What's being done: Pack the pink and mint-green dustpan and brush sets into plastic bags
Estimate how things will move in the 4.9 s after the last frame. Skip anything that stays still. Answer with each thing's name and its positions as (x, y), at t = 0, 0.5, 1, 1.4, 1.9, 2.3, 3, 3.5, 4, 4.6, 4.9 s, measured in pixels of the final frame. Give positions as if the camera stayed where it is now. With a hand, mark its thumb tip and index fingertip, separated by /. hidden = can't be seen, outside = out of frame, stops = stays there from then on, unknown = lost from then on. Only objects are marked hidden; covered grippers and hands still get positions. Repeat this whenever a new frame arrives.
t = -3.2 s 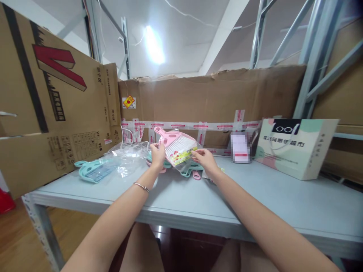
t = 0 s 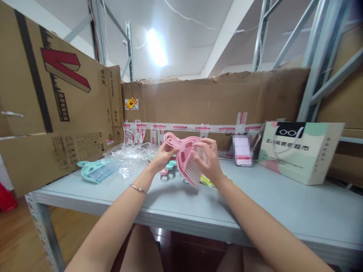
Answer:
pink dustpan: (189, 156) (187, 155) (174, 148) (173, 153) (180, 162) (180, 167) (181, 163) (187, 161) (189, 166) (194, 168) (194, 168)
pink brush with white bristles: (190, 156) (189, 155) (216, 144) (215, 144) (195, 157) (184, 164) (183, 161) (187, 161) (189, 165) (194, 166) (194, 166)
left hand: (180, 148)/(180, 142) (185, 151)/(185, 140) (163, 138)/(162, 139) (160, 136)/(162, 137) (174, 140)/(177, 138) (183, 146)/(186, 143) (188, 145)/(189, 145) (189, 143)/(187, 149) (187, 150)/(186, 155) (193, 152)/(193, 151) (193, 151)/(192, 153)
right hand: (194, 151)/(195, 146) (189, 154)/(191, 149) (216, 142)/(221, 142) (214, 142)/(219, 142) (195, 152)/(199, 151) (185, 155)/(189, 155) (188, 153)/(188, 155) (191, 150)/(198, 148) (190, 151)/(191, 150) (195, 144)/(193, 148) (196, 144)/(193, 151)

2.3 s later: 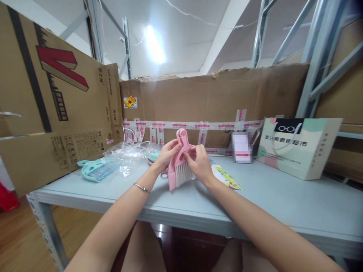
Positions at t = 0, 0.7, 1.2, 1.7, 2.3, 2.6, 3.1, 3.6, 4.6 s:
pink dustpan: (179, 165) (180, 161) (187, 159) (189, 164) (194, 165) (194, 166) (192, 166) (190, 166) (185, 164)
pink brush with white bristles: (183, 162) (182, 159) (187, 159) (189, 162) (194, 164) (194, 164) (192, 164) (190, 164) (186, 162)
left hand: (183, 145)/(185, 141) (187, 143)/(188, 143) (188, 141)/(186, 147) (187, 148)/(185, 153) (193, 150)/(192, 149) (192, 149)/(192, 151) (191, 143)/(189, 153) (189, 144)/(188, 154) (185, 145)/(185, 151)
right hand: (184, 153)/(188, 153) (188, 151)/(187, 153) (190, 148)/(197, 146) (189, 149)/(190, 148) (194, 142)/(192, 146) (195, 142)/(193, 149) (195, 144)/(192, 151) (195, 147)/(191, 146) (192, 148)/(192, 145)

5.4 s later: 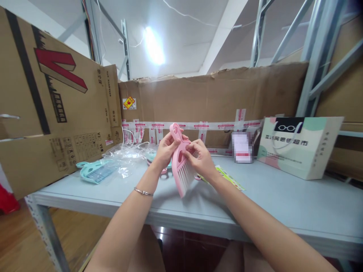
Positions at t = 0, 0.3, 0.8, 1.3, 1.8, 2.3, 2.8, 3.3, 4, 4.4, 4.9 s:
pink dustpan: (181, 165) (180, 167) (169, 163) (175, 165) (180, 166) (184, 163) (185, 164) stops
pink brush with white bristles: (184, 163) (184, 164) (185, 155) (179, 164) (182, 164) (185, 163) stops
left hand: (181, 139)/(183, 132) (182, 140)/(184, 132) (169, 132)/(174, 128) (180, 139)/(183, 137) (185, 150)/(185, 143) (186, 149)/(188, 142) (185, 144)/(185, 150) (184, 144)/(186, 150) (185, 144)/(184, 151) (184, 143)/(183, 151) (187, 153)/(189, 150)
right hand: (182, 150)/(186, 153) (181, 153)/(186, 154) (184, 149)/(190, 150) (177, 155)/(187, 160) (185, 153)/(186, 160) (188, 146)/(184, 145) (188, 146)/(184, 144) (188, 147)/(183, 143) (190, 145)/(186, 149) (189, 145)/(186, 149) (195, 141)/(192, 140)

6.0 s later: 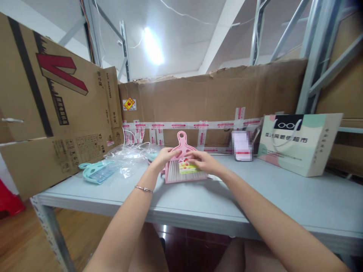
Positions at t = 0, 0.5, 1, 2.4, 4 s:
pink dustpan: (184, 162) (184, 162) (190, 146) (191, 160) (190, 149)
pink brush with white bristles: (184, 159) (184, 159) (189, 144) (190, 159) (189, 148)
clear plastic bag: (141, 153) (141, 153) (141, 153) (165, 147) (166, 135)
yellow-green label card: (191, 166) (188, 168) (198, 148) (198, 153) (199, 150)
left hand: (183, 150)/(181, 153) (187, 163)/(187, 154) (182, 144)/(179, 138) (162, 148)/(163, 149) (164, 137)/(163, 136)
right hand: (189, 160)/(186, 158) (185, 161)/(188, 157) (194, 146)/(195, 144) (195, 156)/(194, 152) (195, 150)/(195, 146)

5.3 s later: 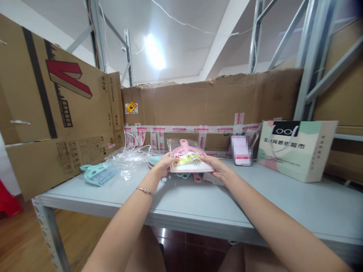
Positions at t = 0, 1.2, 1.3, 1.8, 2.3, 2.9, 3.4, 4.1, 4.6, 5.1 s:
pink dustpan: (189, 159) (190, 150) (190, 148) (189, 152) (188, 154) (187, 153) (187, 151) (188, 152) (190, 157) (192, 157)
pink brush with white bristles: (188, 156) (190, 149) (190, 147) (188, 150) (187, 152) (186, 151) (187, 149) (187, 150) (190, 155) (192, 156)
clear plastic bag: (186, 155) (189, 149) (188, 148) (188, 151) (187, 153) (187, 152) (187, 151) (188, 152) (190, 157) (192, 157)
yellow-green label card: (189, 159) (189, 148) (188, 146) (188, 150) (187, 152) (186, 152) (187, 151) (187, 152) hidden hidden
left hand: (183, 161)/(179, 156) (177, 155)/(177, 152) (177, 153)/(176, 150) (180, 157)/(178, 153) (180, 159)/(178, 153) (181, 156)/(177, 146) (180, 157)/(177, 144) (177, 156)/(174, 151) (175, 156)/(174, 157) (193, 163)/(195, 160)
right hand: (198, 158)/(197, 156) (201, 154)/(198, 145) (200, 154)/(198, 146) (200, 157)/(198, 152) (198, 159)/(196, 155) (197, 161)/(195, 157) (197, 161)/(195, 156) (198, 157)/(200, 157) (201, 155)/(203, 156) (197, 153)/(197, 157)

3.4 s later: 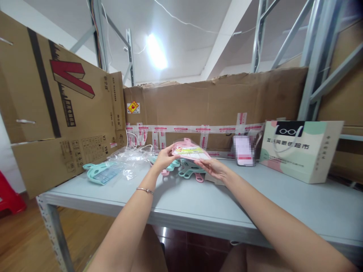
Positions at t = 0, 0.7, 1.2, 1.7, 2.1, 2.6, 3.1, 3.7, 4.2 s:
pink dustpan: (189, 151) (190, 152) (192, 156) (194, 157) (196, 157) (196, 159) (194, 146) (194, 189) (191, 185)
pink brush with white bristles: (189, 149) (189, 149) (192, 155) (194, 156) (196, 156) (196, 156) (194, 143) (193, 185) (190, 182)
clear plastic bag: (189, 151) (190, 152) (192, 156) (194, 157) (196, 157) (196, 160) (194, 148) (195, 194) (193, 189)
yellow-green label card: (189, 151) (189, 152) hidden hidden hidden (197, 156) (195, 144) (193, 189) (190, 190)
left hand: (182, 157)/(178, 144) (179, 156)/(175, 150) (177, 156)/(176, 157) (194, 163)/(197, 160) (192, 160)/(195, 162) (190, 166)/(191, 167) (187, 158)/(188, 148) (188, 214)/(193, 219) (184, 208)/(191, 208)
right hand: (199, 161)/(197, 156) (200, 157)/(201, 157) (203, 155)/(205, 156) (199, 152)/(199, 156) (201, 150)/(201, 160) (204, 158)/(200, 156) (206, 150)/(203, 149) (210, 193)/(203, 192) (218, 215)/(219, 195)

